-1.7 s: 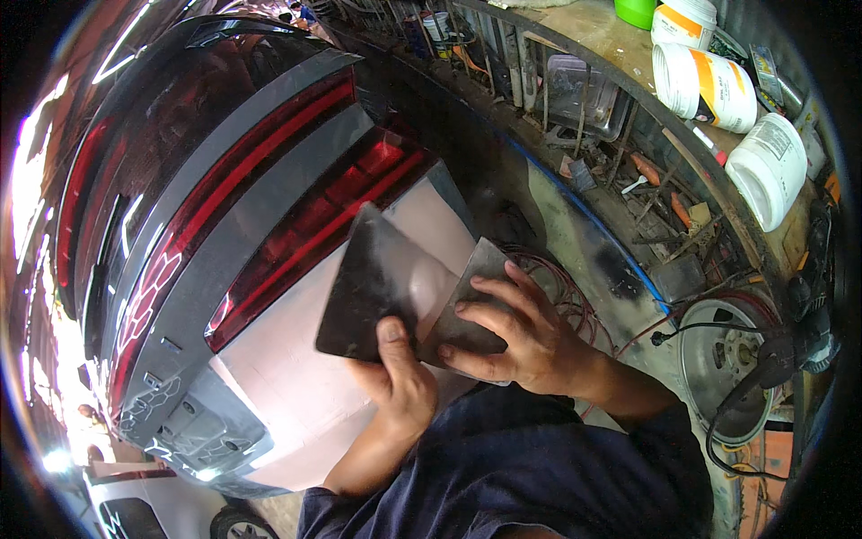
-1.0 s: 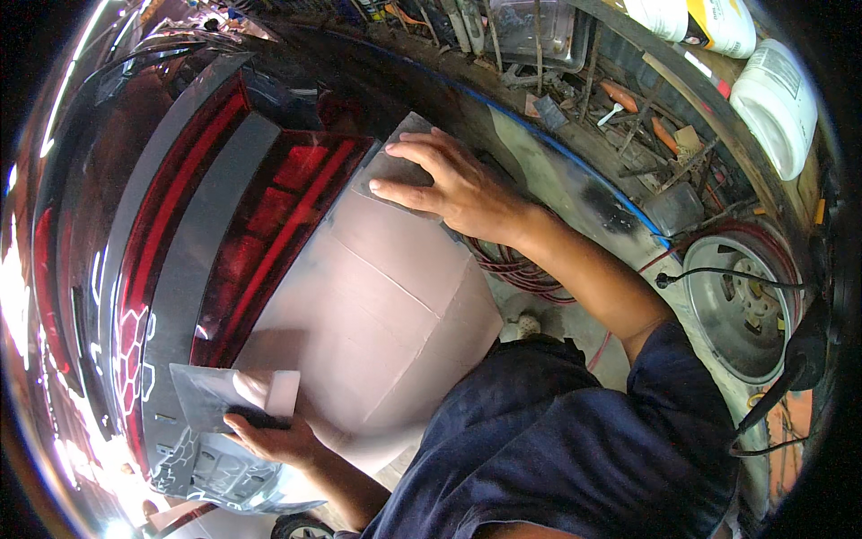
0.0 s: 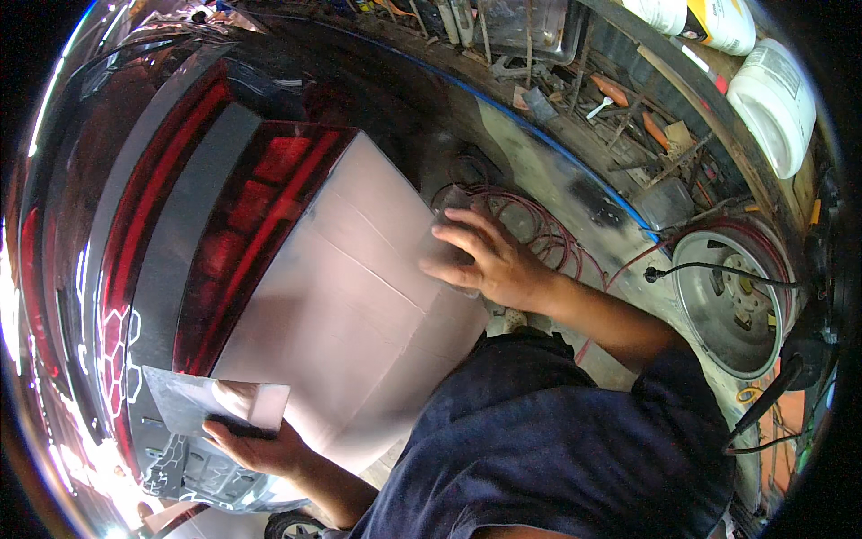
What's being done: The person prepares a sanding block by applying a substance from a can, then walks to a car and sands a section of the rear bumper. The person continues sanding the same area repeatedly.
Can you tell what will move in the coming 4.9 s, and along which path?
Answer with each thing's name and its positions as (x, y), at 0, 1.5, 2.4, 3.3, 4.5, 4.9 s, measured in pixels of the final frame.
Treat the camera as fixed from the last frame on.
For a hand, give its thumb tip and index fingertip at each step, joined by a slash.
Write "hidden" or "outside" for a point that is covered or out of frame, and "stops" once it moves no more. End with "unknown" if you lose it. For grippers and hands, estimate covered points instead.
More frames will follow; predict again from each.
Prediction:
metal putty plate with a dab of pink filler: (213, 404) (365, 300) (218, 412) (216, 412) (372, 335) (315, 373)
gray metal filler spreader: (454, 243) (479, 316) (374, 175) (429, 234) (534, 303) (460, 342)
left hand: (201, 426)/(196, 400) (362, 342)/(326, 303) (202, 431)/(198, 403) (207, 430)/(202, 405) (362, 370)/(339, 334) (325, 420)/(268, 391)
right hand: (457, 273)/(425, 267) (487, 355)/(455, 356) (387, 209)/(342, 210) (438, 265)/(395, 265) (537, 326)/(503, 331) (474, 368)/(438, 379)

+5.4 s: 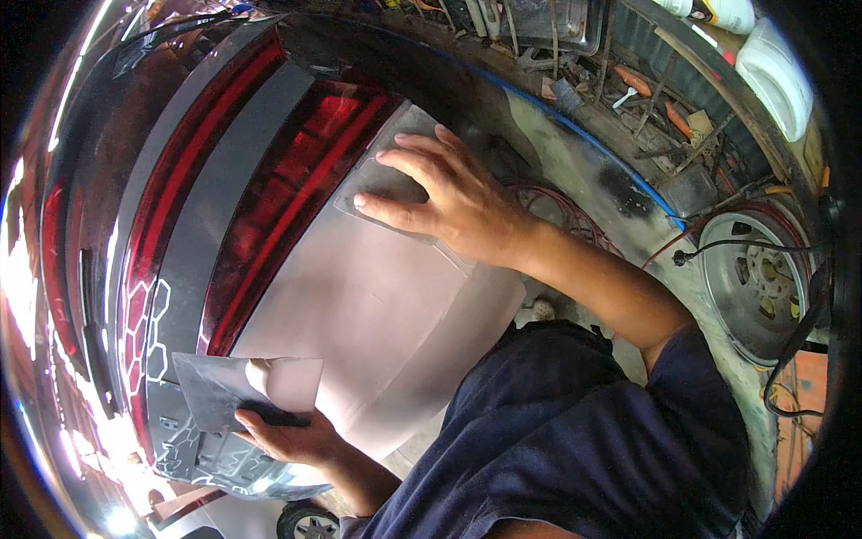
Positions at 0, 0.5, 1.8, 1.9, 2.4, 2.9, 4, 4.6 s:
metal putty plate with a dab of pink filler: (245, 391) (252, 385) (448, 299) (452, 297) (395, 324) (233, 372) (234, 403) (251, 394)
gray metal filler spreader: (396, 172) (392, 173) (546, 364) (547, 372) (537, 295) (455, 261) (366, 208) (444, 274)
left hand: (232, 418)/(219, 395) (236, 412)/(223, 389) (415, 322)/(409, 296) (430, 314)/(425, 289) (400, 362)/(370, 325) (214, 414)/(204, 370) (219, 428)/(218, 387) (232, 417)/(234, 377)
right hand: (418, 216)/(363, 209) (410, 212)/(362, 208) (532, 391)/(521, 389) (532, 415)/(524, 421) (543, 329)/(510, 338) (460, 288)/(412, 283) (389, 240)/(331, 243) (451, 312)/(407, 306)

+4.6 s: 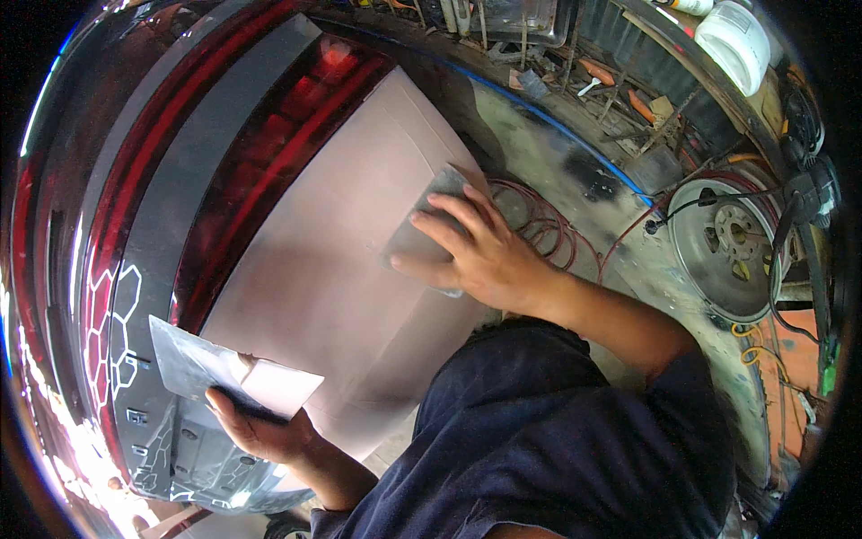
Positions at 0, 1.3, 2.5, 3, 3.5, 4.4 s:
metal putty plate with a dab of pink filler: (229, 373) (452, 269) (217, 392) (216, 393) (214, 401) (508, 343)
gray metal filler spreader: (436, 229) (523, 266) (339, 182) (370, 215) (449, 288) (585, 355)
left hand: (207, 402)/(209, 355) (449, 294)/(427, 253) (198, 417)/(198, 392) (200, 417)/(200, 393) (196, 421)/(195, 393) (499, 353)/(492, 325)
right hand: (444, 270)/(400, 263) (533, 313)/(496, 306) (364, 225)/(307, 219) (385, 256)/(337, 247) (453, 321)/(415, 314) (576, 389)/(578, 392)

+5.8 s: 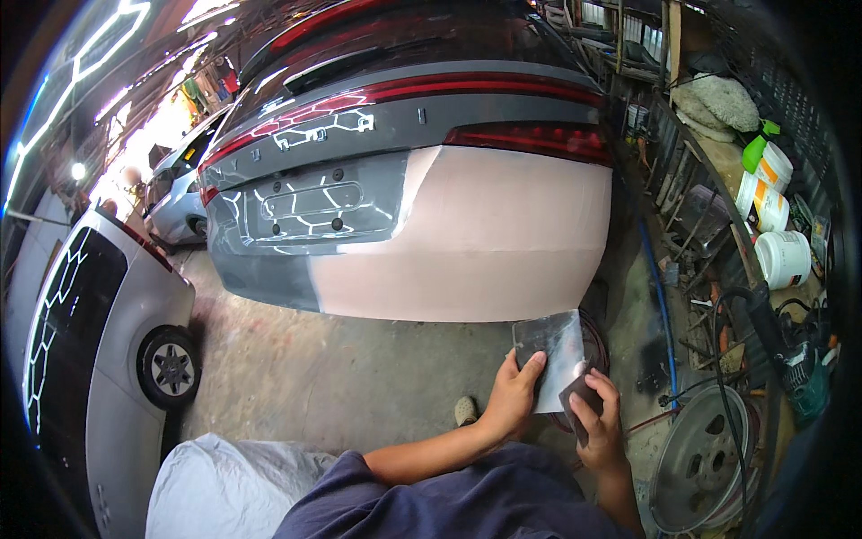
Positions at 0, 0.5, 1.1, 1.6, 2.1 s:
metal putty plate with a dab of pink filler: (550, 358) (567, 375) (546, 346) (556, 368) (572, 385)
gray metal filler spreader: (582, 402) (634, 365) (579, 397) (617, 364) (632, 344)
left hand: (541, 355)/(546, 348) (551, 360)/(559, 360) (538, 351)/(539, 341) (546, 360)/(547, 348) (567, 377)/(565, 361)
right hand: (572, 419)/(573, 400) (623, 395)/(631, 362) (557, 425)/(569, 399) (610, 381)/(615, 360) (618, 363)/(630, 335)

